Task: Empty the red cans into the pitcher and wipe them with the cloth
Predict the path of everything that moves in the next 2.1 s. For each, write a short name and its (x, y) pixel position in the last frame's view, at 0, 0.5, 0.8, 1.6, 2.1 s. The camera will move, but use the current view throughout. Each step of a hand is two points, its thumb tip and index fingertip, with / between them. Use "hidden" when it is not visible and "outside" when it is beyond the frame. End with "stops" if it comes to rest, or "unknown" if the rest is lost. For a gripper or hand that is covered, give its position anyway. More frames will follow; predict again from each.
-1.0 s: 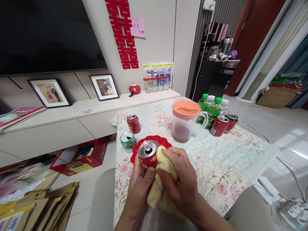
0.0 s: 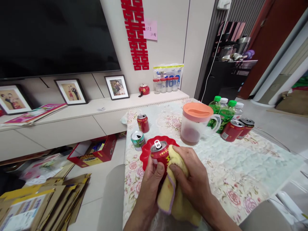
red drink can: (160, 156) (155, 154) (166, 159) (167, 164) (159, 154)
yellow cloth: (175, 186) (173, 184) (182, 189) (189, 185) (175, 181)
left hand: (161, 160)/(160, 148) (154, 156)/(154, 146) (168, 168)/(161, 151) (164, 169)/(162, 147) (163, 159)/(156, 147)
right hand: (174, 162)/(171, 148) (171, 173)/(162, 163) (180, 165)/(176, 154) (183, 150)/(179, 144) (176, 171)/(172, 156)

